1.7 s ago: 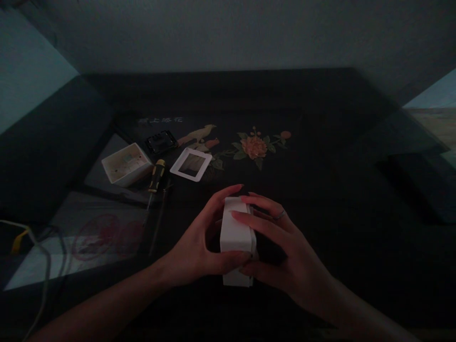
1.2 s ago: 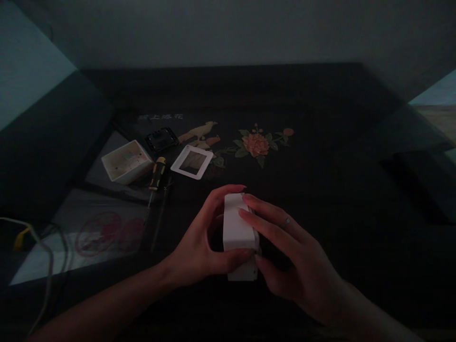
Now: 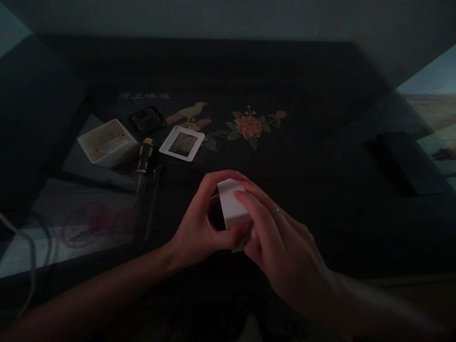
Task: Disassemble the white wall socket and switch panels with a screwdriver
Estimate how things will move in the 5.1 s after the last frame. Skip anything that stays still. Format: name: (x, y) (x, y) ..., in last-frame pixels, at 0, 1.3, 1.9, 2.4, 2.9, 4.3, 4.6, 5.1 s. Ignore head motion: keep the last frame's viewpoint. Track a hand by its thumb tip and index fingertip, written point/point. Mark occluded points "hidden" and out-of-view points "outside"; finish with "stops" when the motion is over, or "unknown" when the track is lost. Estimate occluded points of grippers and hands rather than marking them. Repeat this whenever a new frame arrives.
white wall switch box: (234, 211) (235, 204) (235, 205) (235, 205) (233, 203) (228, 194) (215, 187) (261, 195)
white switch cover frame: hidden (251, 204) (251, 203) (252, 204) hidden (242, 190) (220, 174) (253, 187)
left hand: (258, 225)/(245, 179) (253, 222)/(238, 169) (253, 218)/(242, 170) (252, 224)/(241, 170) (251, 225)/(246, 179) (240, 213)/(227, 162) (218, 195)/(202, 150) (254, 233)/(243, 172)
right hand: (257, 223)/(238, 195) (248, 221)/(234, 176) (256, 214)/(236, 178) (256, 209)/(236, 183) (258, 217)/(235, 188) (242, 221)/(253, 166) (226, 232)/(246, 164) (275, 194)/(280, 155)

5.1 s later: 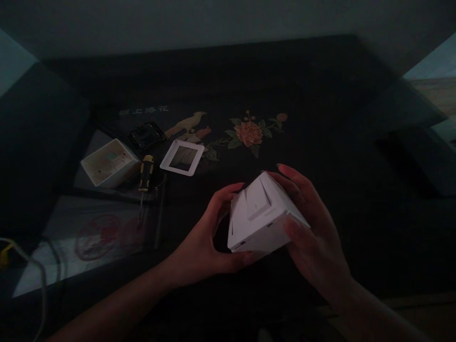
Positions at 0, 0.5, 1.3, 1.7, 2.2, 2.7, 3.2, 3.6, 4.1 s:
white wall switch box: (264, 217) (262, 222) (266, 225) (268, 227) (259, 230) (255, 231) (252, 230) (250, 231) (248, 230)
white switch cover frame: (254, 207) (244, 218) (247, 224) (250, 222) hidden hidden hidden hidden hidden
left hand: (258, 259)/(242, 189) (261, 269)/(245, 185) (265, 277)/(247, 190) (264, 268)/(251, 190) (229, 256)/(258, 213) (231, 253)/(253, 214) (228, 253)/(257, 210) (227, 256)/(257, 210) (242, 250)/(250, 208)
right hand: (278, 219)/(280, 170) (265, 235)/(259, 179) (253, 243)/(259, 187) (253, 248)/(262, 193) (245, 251)/(252, 206) (240, 250)/(247, 209) (237, 248)/(245, 208) (234, 253)/(243, 212) (231, 250)/(242, 212)

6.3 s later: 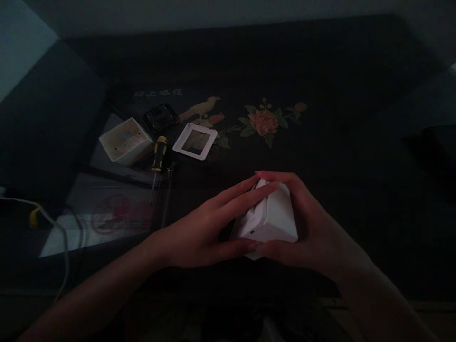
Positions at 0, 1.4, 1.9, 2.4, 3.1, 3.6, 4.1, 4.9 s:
white wall switch box: (268, 217) (256, 216) (250, 227) (254, 228) (255, 216) (250, 212) (249, 204) (263, 210)
white switch cover frame: (252, 211) (248, 209) (244, 219) (259, 213) (259, 197) (253, 197) (252, 185) (260, 195)
left hand: (256, 250)/(277, 185) (248, 238)/(271, 189) (227, 233)/(267, 201) (235, 231)/(270, 221) unknown
right hand: (252, 247)/(259, 178) (251, 231)/(255, 178) (241, 238)/(239, 185) (248, 230)/(245, 184) (254, 218)/(250, 181) (254, 212)/(247, 183) (252, 202)/(246, 183) (253, 221)/(262, 149)

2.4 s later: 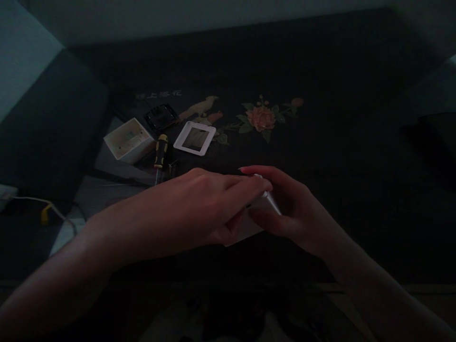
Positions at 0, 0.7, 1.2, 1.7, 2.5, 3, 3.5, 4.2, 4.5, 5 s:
white wall switch box: (251, 213) (252, 203) (246, 198) (246, 191) (258, 194) (270, 181) (272, 186) (288, 156) (276, 146) (263, 138)
white switch cover frame: (255, 199) (255, 184) (249, 183) (248, 173) (255, 181) (262, 175) (266, 178) (285, 140) (282, 131) (288, 131)
right hand: (245, 215)/(241, 173) (250, 203)/(246, 171) (250, 197)/(243, 171) (248, 189)/(243, 172) (249, 205)/(256, 138) (264, 194)/(259, 133) (263, 202)/(257, 145) (297, 155)/(297, 115) (295, 154)/(306, 125) (272, 166)/(284, 132)

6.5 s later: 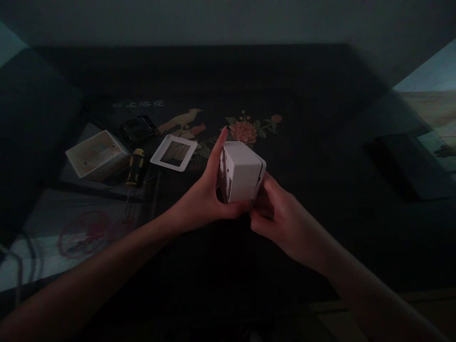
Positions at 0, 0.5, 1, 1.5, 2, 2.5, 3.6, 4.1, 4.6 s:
white wall switch box: (241, 172) (242, 171) (243, 169) (243, 169) (242, 171) (233, 173) (184, 196) (186, 188) (184, 188)
white switch cover frame: (261, 178) (263, 174) (265, 173) (267, 176) (263, 179) (257, 168) (158, 116) (140, 118) hidden
left hand: (256, 206)/(228, 130) (258, 205)/(233, 129) (254, 203)/(229, 129) (255, 203)/(234, 132) (252, 203)/(235, 139) (247, 193)/(224, 134) (203, 222)/(187, 152) (210, 219)/(187, 150) (209, 218)/(185, 149)
right hand: (246, 214)/(237, 167) (248, 212)/(239, 158) (248, 212)/(241, 156) (247, 212)/(241, 158) (241, 208)/(240, 167) (254, 192)/(247, 155) (160, 133)/(163, 129) (147, 130)/(147, 121) unknown

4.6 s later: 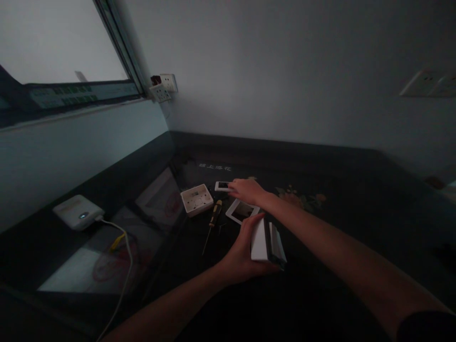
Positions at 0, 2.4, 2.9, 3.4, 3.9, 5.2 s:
white wall switch box: (267, 243) (291, 273) stops
yellow and black screwdriver: (213, 220) (213, 220) (215, 213) (280, 253) (332, 282) (358, 284)
left hand: (283, 276)/(264, 213) (281, 287)/(269, 229) (216, 217)/(210, 218) (268, 252)/(270, 246) (323, 285)/(328, 277) (301, 292)/(302, 252)

